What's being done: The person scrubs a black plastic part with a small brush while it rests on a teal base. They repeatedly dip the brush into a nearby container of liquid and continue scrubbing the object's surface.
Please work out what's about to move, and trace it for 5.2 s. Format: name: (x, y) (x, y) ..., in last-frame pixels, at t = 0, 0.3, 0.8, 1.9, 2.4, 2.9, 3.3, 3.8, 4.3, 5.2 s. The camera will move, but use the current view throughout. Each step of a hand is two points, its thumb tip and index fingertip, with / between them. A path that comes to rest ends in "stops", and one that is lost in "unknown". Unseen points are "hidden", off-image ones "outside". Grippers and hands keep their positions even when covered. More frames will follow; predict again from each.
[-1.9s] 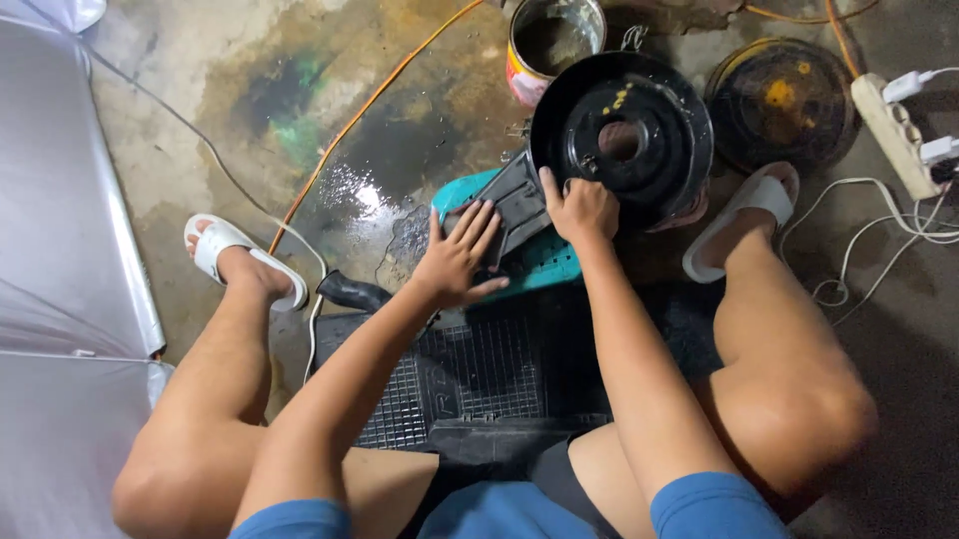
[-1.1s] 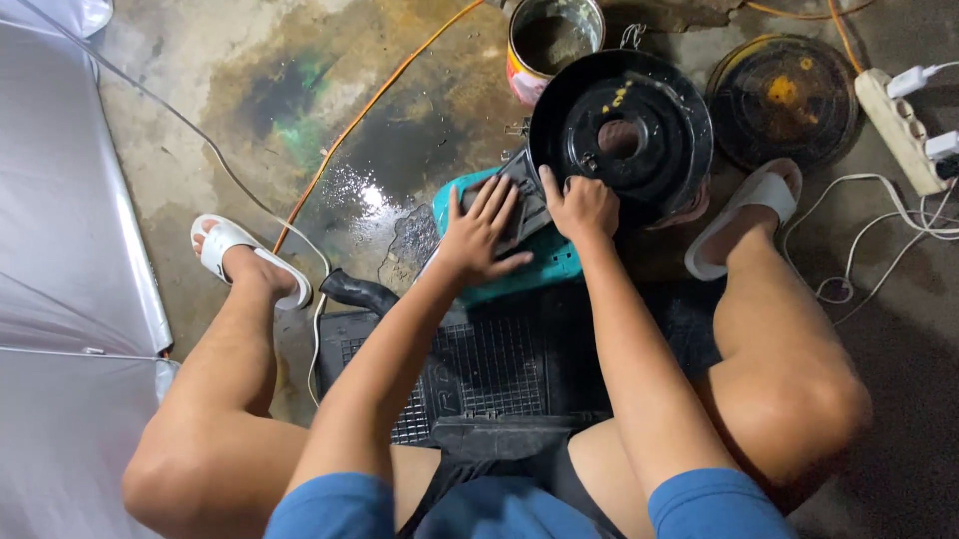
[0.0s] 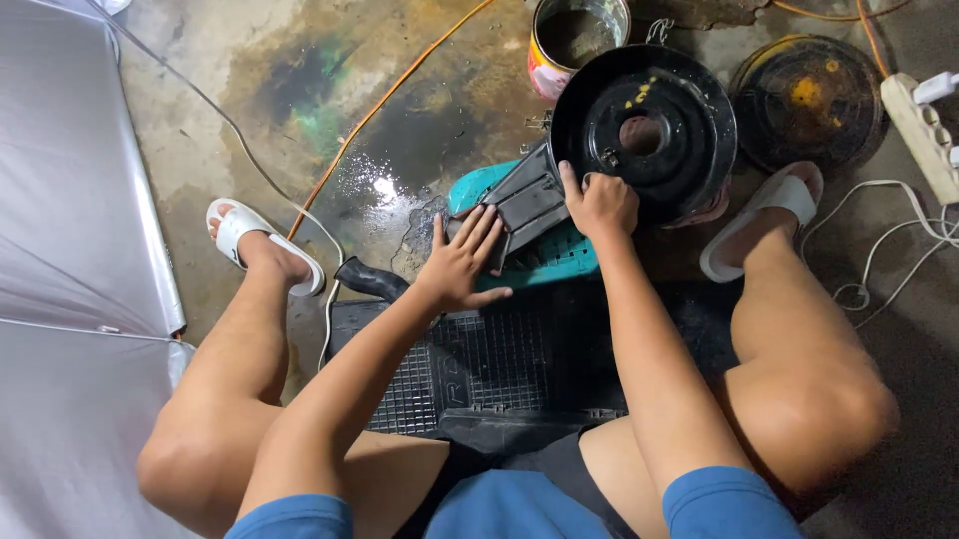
dark brown sandpaper piece: (474, 240) (515, 198) (478, 239) (506, 208) (505, 204) (470, 247) (519, 194) (514, 213) (473, 257) (522, 209)
left hand: (511, 295)/(503, 220) (554, 250)/(542, 174) (514, 299)/(505, 221) (543, 266)/(531, 190) (544, 262)/(534, 184) (500, 310)/(495, 232) (559, 252)/(544, 176) (548, 273)/(539, 196) (497, 319)/(495, 245) (554, 267)/(551, 191)

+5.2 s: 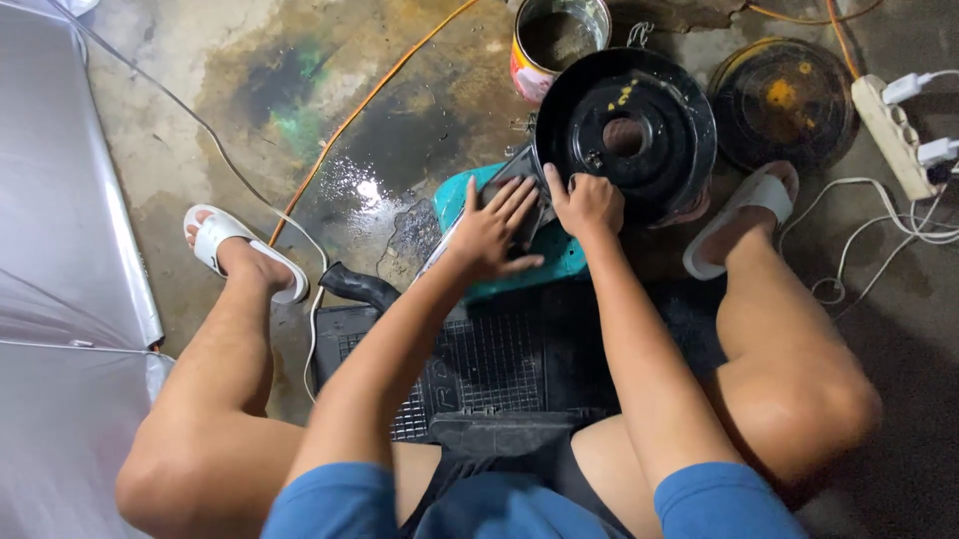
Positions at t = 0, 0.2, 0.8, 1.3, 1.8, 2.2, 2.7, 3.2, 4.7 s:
dark brown sandpaper piece: (508, 208) (502, 215) (510, 205) (510, 214) (477, 239) (500, 219) (491, 213) (475, 238) (480, 223)
left hand: (540, 264)/(536, 190) (532, 272)/(528, 198) (543, 259)/(535, 188) (545, 271)/(536, 198) (507, 299)/(503, 225) (533, 278)/(528, 204) (522, 273)/(519, 198) (498, 301)/(502, 224) (511, 281)/(508, 207)

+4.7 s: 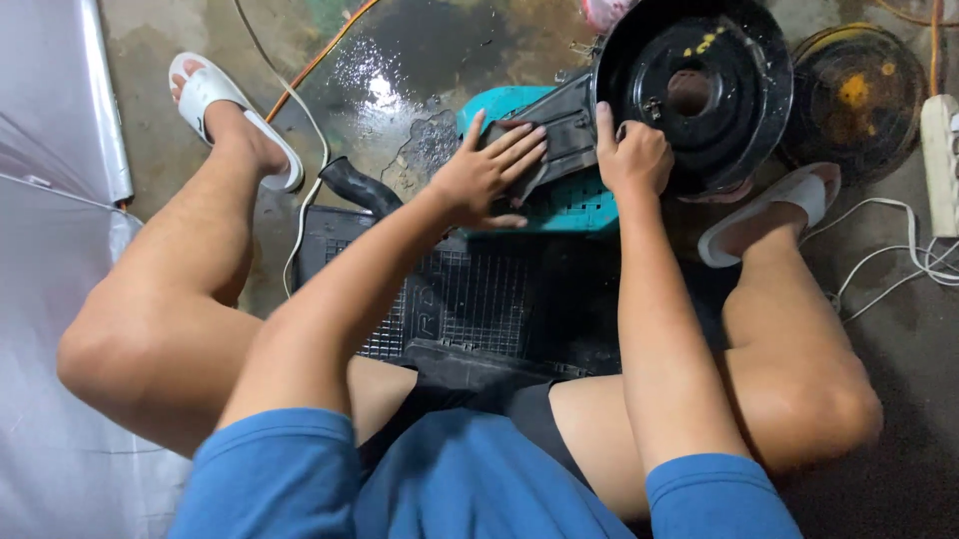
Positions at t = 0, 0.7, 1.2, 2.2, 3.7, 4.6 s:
black air cleaner housing with long snout: (647, 114) (649, 115) (651, 112) (670, 109) stops
dark brown sandpaper piece: (512, 156) (479, 184) (552, 151) (499, 122) (724, 143) (690, 138)
left hand: (530, 226)/(546, 145) (485, 251)/(513, 177) (561, 216)/(585, 140) (503, 113)/(507, 101) (723, 164)/(718, 161) (666, 167)/(670, 142)
right hand: (602, 105)/(622, 154) (603, 107)/(618, 154) (606, 101)/(617, 152) (597, 97)/(590, 96) (703, 135)/(714, 127) (677, 134)/(678, 129)

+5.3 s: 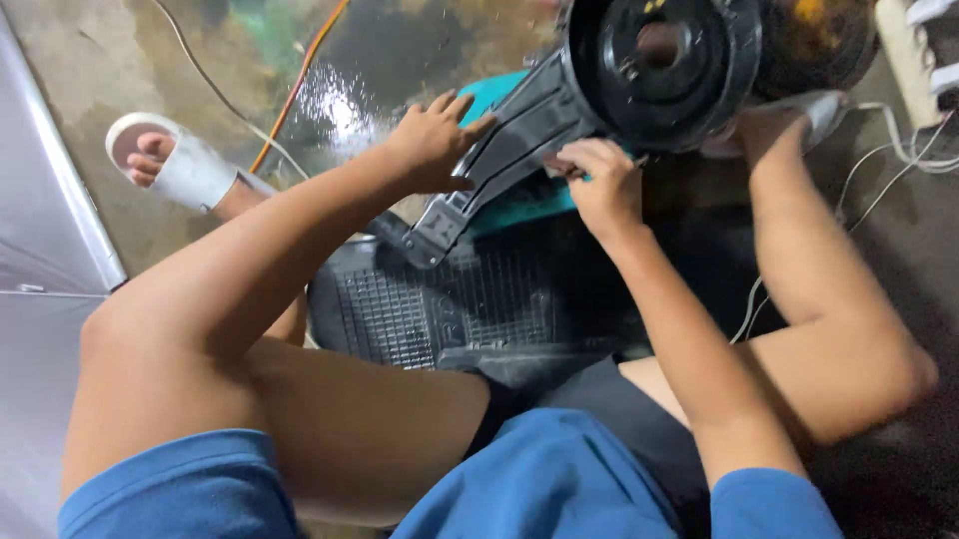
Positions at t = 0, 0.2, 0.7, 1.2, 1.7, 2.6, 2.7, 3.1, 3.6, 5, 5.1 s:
black air cleaner housing with long snout: (617, 87) (621, 92) (621, 123) stops
dark brown sandpaper piece: (560, 163) (538, 163) (539, 197) (516, 211) (530, 206) (527, 209) (510, 221) (513, 221) (554, 193) (543, 199) (546, 195)
left hand: (466, 185)/(495, 110) (467, 200)/(495, 114) (480, 224)/(498, 160) (483, 220)/(505, 158) (477, 221)/(500, 161) (477, 220)/(498, 164) (477, 221)/(497, 164) stops
right hand: (572, 171)/(561, 156) (550, 165)/(537, 154) (553, 203)/(540, 192) (520, 232)/(508, 228) (539, 216)/(525, 209) (532, 213)/(523, 209) (521, 231)/(506, 223) (525, 225)/(509, 218) (566, 200)/(550, 191) (556, 210)/(538, 195) (556, 207)/(539, 193)

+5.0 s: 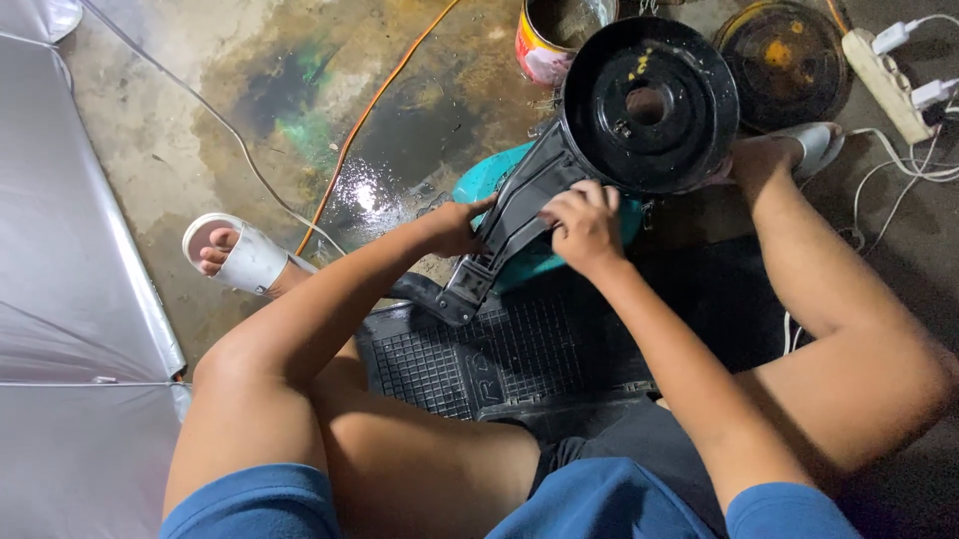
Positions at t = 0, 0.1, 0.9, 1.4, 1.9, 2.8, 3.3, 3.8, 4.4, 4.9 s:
dark brown sandpaper piece: (550, 217) (552, 213) (541, 221) (550, 211) (533, 224) (543, 201) (527, 218) (533, 228) (529, 215) (532, 210)
right hand: (563, 226)/(545, 215) (563, 223)/(545, 213) (552, 231)/(530, 230) (561, 218)/(544, 214) (543, 234)/(528, 234) (548, 217)/(538, 213) (537, 235)/(528, 226) (542, 237)/(533, 235) (534, 227)/(524, 227) (531, 228)/(530, 221)

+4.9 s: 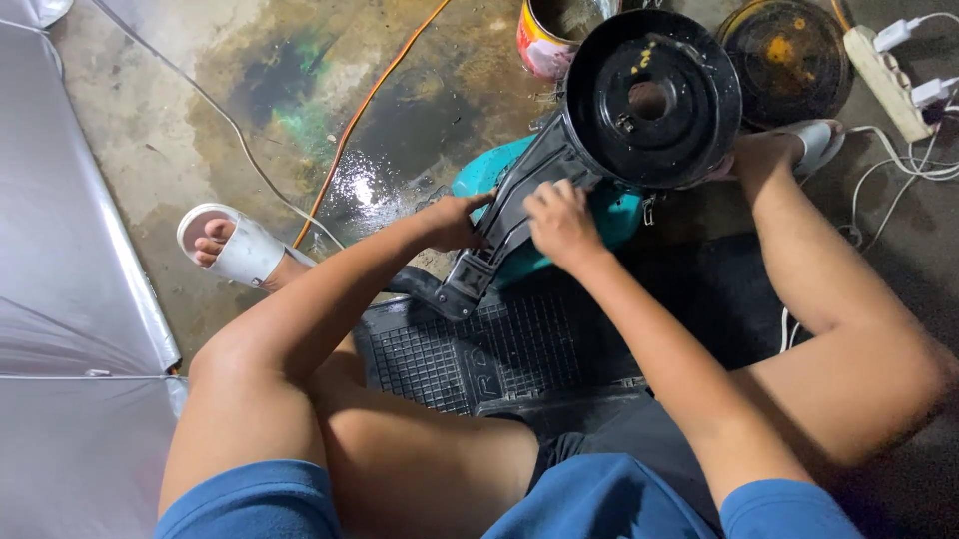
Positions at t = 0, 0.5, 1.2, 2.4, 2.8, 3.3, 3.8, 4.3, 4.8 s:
dark brown sandpaper piece: (535, 204) (526, 211) (522, 219) (552, 192) (551, 200) (547, 207) (518, 226) (543, 199) (534, 208)
right hand: (533, 221)/(533, 214) (526, 224)/(526, 222) (525, 229)/(523, 230) (549, 208)/(554, 198) (552, 218)/(548, 209) (555, 211)/(540, 212) (529, 237)/(514, 239) (560, 211)/(540, 209) (549, 214)/(533, 215)

